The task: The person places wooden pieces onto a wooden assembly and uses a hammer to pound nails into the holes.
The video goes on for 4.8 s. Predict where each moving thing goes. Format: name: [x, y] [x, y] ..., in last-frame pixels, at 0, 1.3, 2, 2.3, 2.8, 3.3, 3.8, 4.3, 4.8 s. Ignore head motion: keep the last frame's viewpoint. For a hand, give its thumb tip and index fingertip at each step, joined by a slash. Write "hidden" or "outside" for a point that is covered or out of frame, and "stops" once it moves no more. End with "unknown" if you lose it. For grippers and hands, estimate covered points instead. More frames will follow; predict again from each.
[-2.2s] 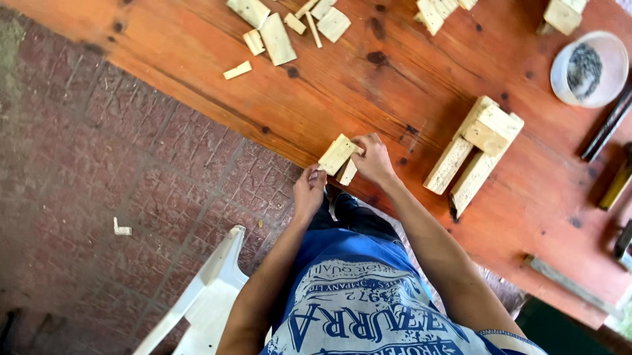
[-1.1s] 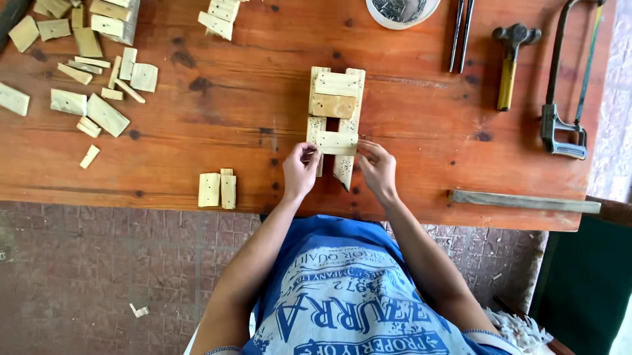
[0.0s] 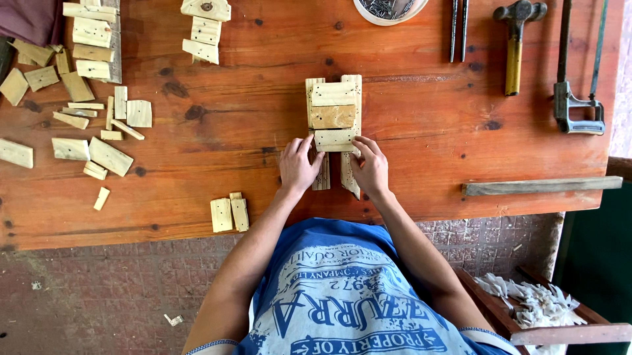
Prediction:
small metal nail: hidden hidden [391, 66] hidden hidden hidden [392, 16] [362, 108] [361, 158]
left hand: [323, 154]/[313, 137] [325, 149]/[315, 133] [339, 109]/[334, 103] [380, 69]/[377, 33] [383, 51]/[383, 14] [379, 57]/[382, 14] [386, 46]/[385, 27] [362, 113]/[364, 112] [352, 166]/[348, 156]
right hand: [352, 157]/[352, 142] [354, 150]/[353, 138] [367, 128]/[364, 122] [383, 81]/[382, 72] [378, 3]/outside [375, 10]/[376, 10] [397, 9]/[397, 1] [369, 107]/[366, 104] [362, 161]/[362, 155]

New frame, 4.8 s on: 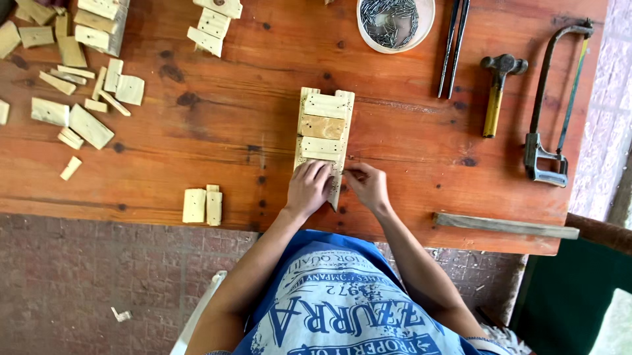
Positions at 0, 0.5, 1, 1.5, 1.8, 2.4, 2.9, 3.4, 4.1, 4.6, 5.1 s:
small metal nail: [344, 172] [347, 156] [340, 147] [338, 146] [338, 145] [333, 147] hidden hidden [339, 151] stops
left hand: [333, 177]/[331, 167] [339, 181]/[330, 153] stops
right hand: [344, 174]/[345, 169] [348, 157]/[349, 155] [342, 149]/[340, 144] [340, 147]/[336, 143] [340, 147]/[338, 144] [336, 149]/[334, 146] [336, 151]/[335, 148] [336, 150]/[335, 147] [341, 151]/[341, 148] [338, 154]/[334, 152] [336, 153]/[334, 151]

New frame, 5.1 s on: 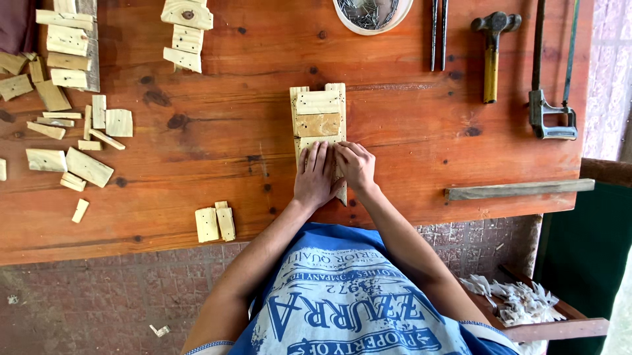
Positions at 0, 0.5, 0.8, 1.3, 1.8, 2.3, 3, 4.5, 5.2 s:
yellow-handled hammer: [492, 52] [492, 52] [492, 52] [492, 52] [492, 52] [492, 52] [492, 48] [377, 188] [370, 171]
left hand: [347, 178]/[333, 148] [342, 178]/[334, 150] [342, 178]/[334, 150] [349, 176]/[347, 152] [426, 163]/[433, 143] [487, 116]/[482, 97] [486, 113]/[482, 96] [335, 165]/[327, 158] [335, 152]/[334, 151]
right hand: [337, 148]/[334, 146] [339, 151]/[336, 145] [343, 151]/[340, 146] [365, 166]/[368, 179] [428, 165]/[432, 158] [505, 102]/[518, 94] [485, 72]/[495, 68] [371, 209]/[373, 210] [370, 189]/[374, 188]

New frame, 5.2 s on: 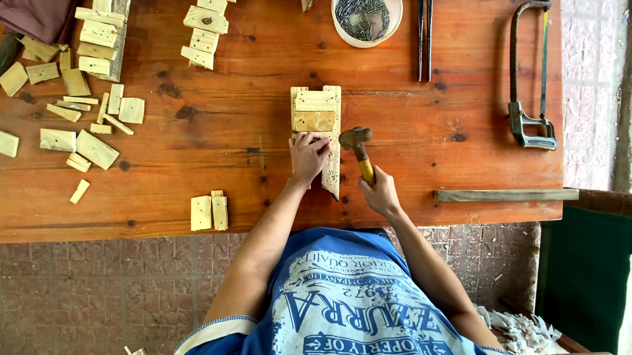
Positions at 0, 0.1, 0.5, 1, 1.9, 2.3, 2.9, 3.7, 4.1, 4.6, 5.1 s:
yellow-handled hammer: [363, 162] [360, 160] [354, 156] [352, 155] [350, 160] [354, 157] [348, 161] [364, 175] [366, 174] [412, 151] [468, 122]
left hand: [331, 142]/[330, 142] [330, 142]/[330, 142] [329, 141]/[328, 143] [330, 142]/[329, 143] [331, 143]/[330, 143] [330, 144]/[330, 142] [332, 153]/[322, 140] [333, 142]/[330, 141] [333, 140]/[333, 140] [397, 148]/[398, 136] [448, 126]/[441, 115]
right hand: [363, 179]/[366, 180] [361, 178]/[365, 177] [356, 176]/[361, 171] [355, 177]/[358, 171] [353, 179]/[358, 176] [356, 176]/[360, 172] [348, 180]/[355, 176] [362, 195]/[370, 194] [362, 193]/[366, 195] [409, 172]/[410, 158] [464, 138]/[469, 127]

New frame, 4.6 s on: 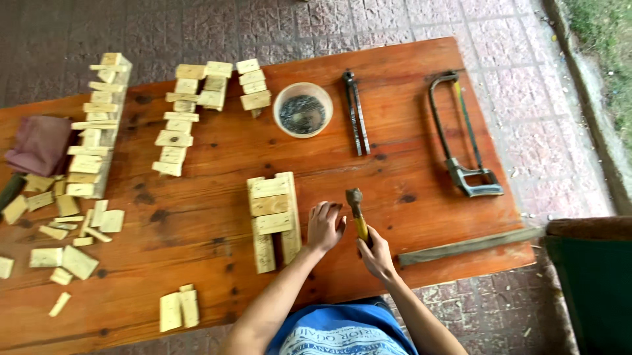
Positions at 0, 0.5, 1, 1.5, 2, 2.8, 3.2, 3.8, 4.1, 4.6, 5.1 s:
yellow-handled hammer: [359, 219] [402, 186] [402, 170] [399, 150] [400, 144] stops
small metal nail: hidden hidden hidden hidden hidden hidden hidden hidden hidden [317, 147] [322, 221]
left hand: [344, 218]/[342, 207] [386, 191]/[379, 182] [385, 190]/[378, 182] [380, 166]/[373, 157] [367, 159]/[363, 154] [322, 153]/[314, 148] [320, 150]/[313, 146] [320, 149]/[314, 146] [319, 150]/[314, 147] [320, 153]/[315, 147] [262, 230]/[250, 226]
right hand: [360, 239]/[359, 226] [403, 200]/[407, 189] [405, 181]/[413, 170] [400, 160]/[410, 147] [397, 155]/[410, 139] [312, 133]/[311, 127] [298, 117]/[295, 111] [296, 118]/[294, 117] [299, 115]/[296, 116] [321, 150]/[317, 151] [323, 223]/[323, 221]

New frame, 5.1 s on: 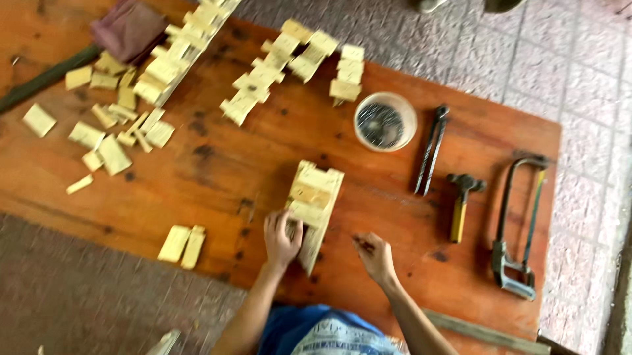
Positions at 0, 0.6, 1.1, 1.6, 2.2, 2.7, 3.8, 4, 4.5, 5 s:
yellow-handled hammer: [461, 203] [461, 203] [461, 203] [461, 203] [461, 203] [461, 203] [461, 203] [460, 200] [469, 204] [420, 250]
small metal nail: [354, 239] [302, 210] [296, 208] [295, 211] hidden hidden hidden hidden hidden hidden
left hand: [301, 220]/[292, 211] [291, 220]/[287, 195] [291, 221]/[287, 197] [288, 223]/[287, 199] [290, 222]/[288, 200] [296, 222]/[294, 206] [461, 237]/[456, 222] [458, 237]/[454, 222] [461, 237]/[455, 224] [406, 289]/[405, 290]
right hand: [356, 242]/[355, 239] [303, 211]/[304, 206] [297, 208]/[297, 205] [295, 213]/[293, 211] [295, 210]/[297, 203] [319, 245]/[322, 236] [461, 224]/[470, 221] [446, 209]/[462, 215] [467, 218]/[472, 222] [412, 263]/[421, 275]

